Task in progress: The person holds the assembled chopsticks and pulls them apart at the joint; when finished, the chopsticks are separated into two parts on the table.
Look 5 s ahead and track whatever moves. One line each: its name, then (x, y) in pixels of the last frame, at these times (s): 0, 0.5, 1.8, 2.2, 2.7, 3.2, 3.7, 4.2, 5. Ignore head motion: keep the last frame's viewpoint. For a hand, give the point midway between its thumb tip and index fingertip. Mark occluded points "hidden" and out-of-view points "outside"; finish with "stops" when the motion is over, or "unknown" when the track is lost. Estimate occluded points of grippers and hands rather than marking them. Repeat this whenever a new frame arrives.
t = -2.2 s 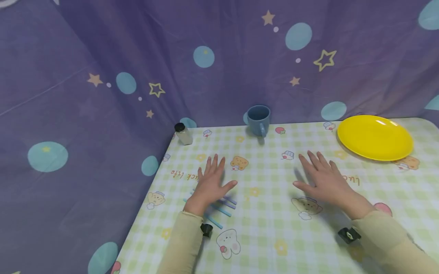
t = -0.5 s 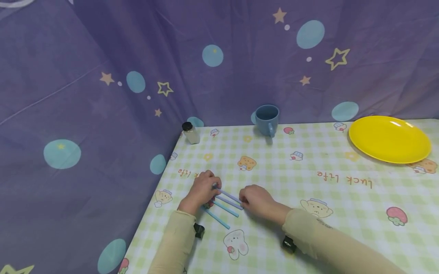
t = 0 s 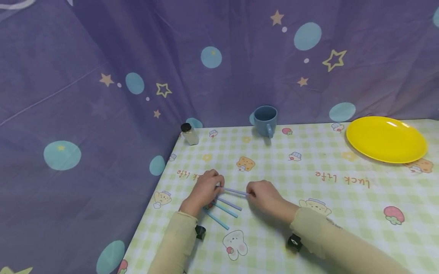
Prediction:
purple chopstick handle half: (239, 193) (264, 188) (309, 192) (320, 189) (310, 192) (301, 198) stops
purple chopstick tip half: (219, 188) (241, 187) (283, 191) (278, 185) (282, 177) (287, 174) (288, 171) (286, 173) (284, 172)
left hand: (219, 188) (238, 188) (286, 192) (279, 187) (278, 177) (279, 175) (280, 173) (272, 170) (224, 187)
right hand: (244, 195) (265, 190) (291, 192) (300, 190) (300, 194) (296, 202) (295, 204) (289, 198) (246, 205)

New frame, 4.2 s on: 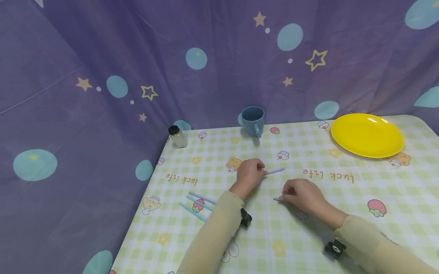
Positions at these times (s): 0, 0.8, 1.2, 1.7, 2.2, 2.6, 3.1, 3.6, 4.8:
purple chopstick handle half: (211, 202) (211, 202) (211, 202) (220, 205) (231, 200) (246, 194) (266, 191) (283, 192) (286, 190)
purple chopstick tip half: (197, 196) (197, 196) (197, 196) (202, 198) (208, 196) (222, 192) (245, 191) (262, 192) (266, 191)
left hand: (261, 170) (213, 189) (201, 196) (199, 197) (205, 195) (217, 192) (240, 193) (264, 193) (269, 192)
right hand: (277, 198) (235, 206) (225, 209) (227, 207) (235, 199) (250, 193) (272, 191) stops

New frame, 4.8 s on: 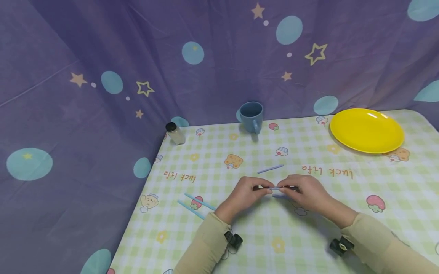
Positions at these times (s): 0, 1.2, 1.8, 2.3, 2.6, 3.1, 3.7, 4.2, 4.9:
purple chopstick handle half: (287, 189) (290, 189) (291, 188) (290, 190) (291, 189) (300, 182) (290, 186) (285, 192) (285, 193)
purple chopstick tip half: (265, 189) (268, 188) (268, 187) (269, 190) (269, 188) (261, 182) (263, 172) (271, 172) (274, 170)
left hand: (268, 189) (272, 189) (272, 188) (273, 191) (273, 189) (260, 181) (258, 174) (263, 174) (265, 172)
right hand: (273, 189) (277, 190) (278, 189) (277, 192) (277, 189) (288, 185) (286, 188) (282, 193) (283, 194)

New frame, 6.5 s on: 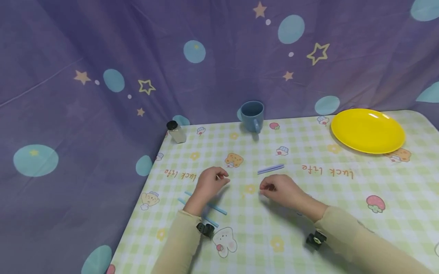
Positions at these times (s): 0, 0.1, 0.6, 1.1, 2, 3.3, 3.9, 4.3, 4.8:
light blue chopstick handle half: (217, 209) (217, 209) (217, 209) (215, 208) (230, 199) (286, 191) (290, 190) (297, 185) (299, 181)
light blue chopstick tip half: (188, 193) (188, 193) (192, 196) (196, 198) (209, 195) (264, 189) (267, 189) (262, 185) (258, 177)
left hand: (224, 178) (219, 181) (200, 194) (195, 200) (206, 196) (268, 191) (271, 189) (265, 185) (259, 176)
right hand: (255, 192) (250, 194) (226, 208) (219, 214) (237, 198) (272, 191) (276, 190) (283, 186) (291, 182)

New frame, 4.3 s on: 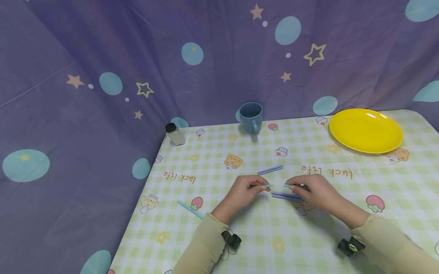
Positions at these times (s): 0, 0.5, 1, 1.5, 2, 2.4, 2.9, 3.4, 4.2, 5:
light blue chopstick handle half: (296, 186) (298, 183) (286, 188) (284, 190) (285, 191) (285, 192) (285, 193) (285, 193) (290, 196) (290, 196)
light blue chopstick tip half: (261, 186) (257, 179) (270, 173) (273, 174) (274, 172) (275, 171) (275, 171) (276, 172) (270, 173) (270, 173)
light blue chopstick handle half: (198, 214) (198, 214) (198, 214) (198, 214) (198, 214) (198, 214) (198, 214) (198, 214) (198, 214) (207, 225)
left hand: (264, 186) (258, 178) (263, 174) (266, 175) (267, 174) (267, 174) (266, 173) (264, 171) (213, 188) (184, 210)
right hand: (282, 187) (290, 183) (283, 190) (281, 191) (282, 192) (282, 193) (283, 193) (282, 193) (247, 199) (210, 228)

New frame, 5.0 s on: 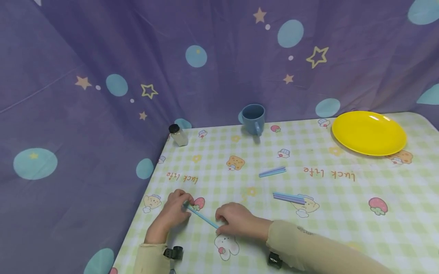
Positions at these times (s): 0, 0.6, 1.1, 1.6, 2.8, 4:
light blue chopstick handle half: (209, 221) (213, 217) (239, 200) (268, 192) (285, 195) (286, 196)
light blue chopstick tip half: (191, 209) (191, 211) (217, 203) (246, 195) (263, 195) (265, 195)
left hand: (187, 210) (189, 212) (212, 204) (243, 197) (271, 196) (271, 197)
right hand: (212, 228) (218, 220) (243, 201) (271, 193) (274, 196) (275, 198)

